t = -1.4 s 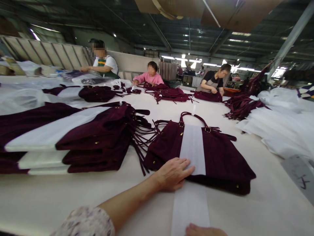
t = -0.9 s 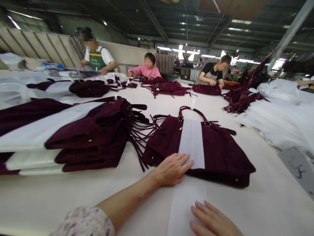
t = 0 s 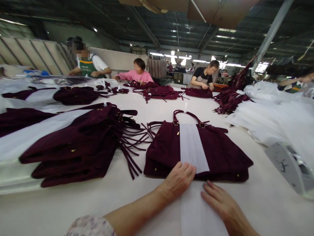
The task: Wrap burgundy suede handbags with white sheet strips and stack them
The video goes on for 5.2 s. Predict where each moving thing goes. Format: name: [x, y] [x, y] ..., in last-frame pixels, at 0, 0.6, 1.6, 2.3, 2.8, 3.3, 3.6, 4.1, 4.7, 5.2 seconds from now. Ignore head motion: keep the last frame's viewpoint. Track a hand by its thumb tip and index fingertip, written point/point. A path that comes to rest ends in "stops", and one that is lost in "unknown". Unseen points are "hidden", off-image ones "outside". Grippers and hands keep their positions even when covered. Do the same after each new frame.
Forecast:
white sheet strip: [195, 167] [196, 171] [197, 177] [199, 176] [199, 159] [195, 157] [196, 155] [196, 150] stops
left hand: [193, 176]/[197, 169] [194, 179]/[198, 172] [190, 182]/[191, 179] [190, 187]/[193, 183] [190, 168]/[186, 173] [185, 163]/[184, 160] [188, 159]/[193, 152] [197, 150]/[198, 143] stops
right hand: [215, 206]/[203, 195] [215, 195]/[209, 193] [214, 206]/[208, 206] [216, 191]/[209, 187] [208, 177]/[217, 184] [205, 169]/[202, 162] [203, 165]/[202, 159] [227, 143]/[223, 139] [302, 151]/[307, 158] outside

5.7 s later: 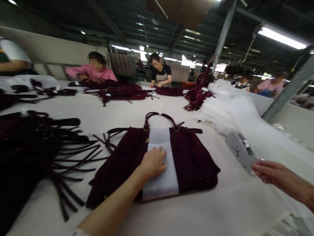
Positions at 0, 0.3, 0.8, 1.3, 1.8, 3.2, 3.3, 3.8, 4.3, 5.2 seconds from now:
white sheet strip: [160, 164] [160, 167] [160, 168] [160, 168] [161, 168] [158, 159] [159, 160] [160, 160] [159, 161] [163, 170]
piece of clear tape: [253, 167] [169, 144] [164, 145] [165, 143] [165, 145] hidden hidden hidden hidden hidden
piece of clear tape: hidden hidden hidden hidden hidden hidden hidden [264, 148] [243, 147] [151, 150]
left hand: [161, 164]/[163, 158] [161, 168]/[162, 161] [162, 169]/[164, 161] [163, 170]/[166, 162] [164, 171]/[167, 162] [160, 156]/[160, 153] [159, 155]/[160, 153] [159, 155]/[159, 151] [159, 157]/[159, 155] [158, 170]/[159, 166]
right hand: [248, 168]/[248, 171] [170, 146]/[171, 148] [164, 141]/[165, 143] [166, 140]/[166, 142] [165, 139]/[167, 138] [252, 141]/[253, 146] [250, 141]/[251, 148] [263, 147]/[270, 151] [245, 147]/[243, 152] [150, 143]/[149, 148]

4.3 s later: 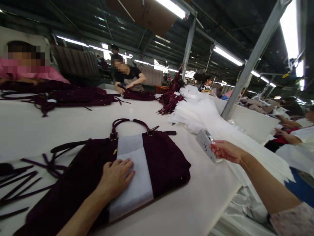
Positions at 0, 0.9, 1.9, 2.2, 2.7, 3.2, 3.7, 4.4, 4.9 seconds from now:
white sheet strip: [134, 174] [139, 183] [141, 182] stops
piece of clear tape: [211, 144] [124, 164] [124, 164] [123, 164] [124, 163] [125, 163] hidden hidden hidden
left hand: [134, 169]/[134, 167] [133, 184]/[134, 180] [136, 184]/[136, 178] [137, 183]/[137, 181] [137, 184]/[138, 179] [137, 183]/[137, 181] [138, 184]/[138, 182] stops
right hand: [212, 144]/[211, 148] [122, 155]/[121, 162] [123, 155]/[122, 162] [123, 155]/[122, 162] [121, 160]/[122, 162] [134, 150]/[128, 148] [116, 155]/[121, 157] [121, 157]/[126, 162] [119, 162]/[121, 164]

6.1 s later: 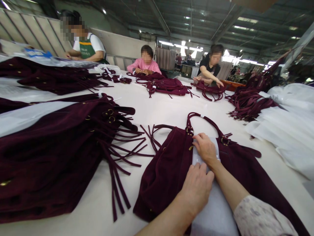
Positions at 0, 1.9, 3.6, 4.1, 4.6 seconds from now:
burgundy suede handbag: [207, 185] [207, 185] [222, 202] [211, 192] [208, 181]
white sheet strip: [213, 187] [205, 179] stops
left hand: [208, 183]/[210, 178] [208, 194]/[201, 187] [159, 192]/[157, 185] [175, 153]/[168, 156] [166, 140]/[169, 134]
right hand: [194, 142]/[193, 138] [195, 153]/[191, 140] unknown

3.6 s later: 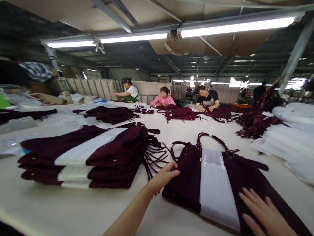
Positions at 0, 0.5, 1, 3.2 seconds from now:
burgundy suede handbag: [221, 185] [216, 184] [216, 180] [213, 175]
left hand: [179, 174]/[178, 170] [188, 155]/[184, 158] [183, 150]/[184, 146] [284, 201]/[280, 201]

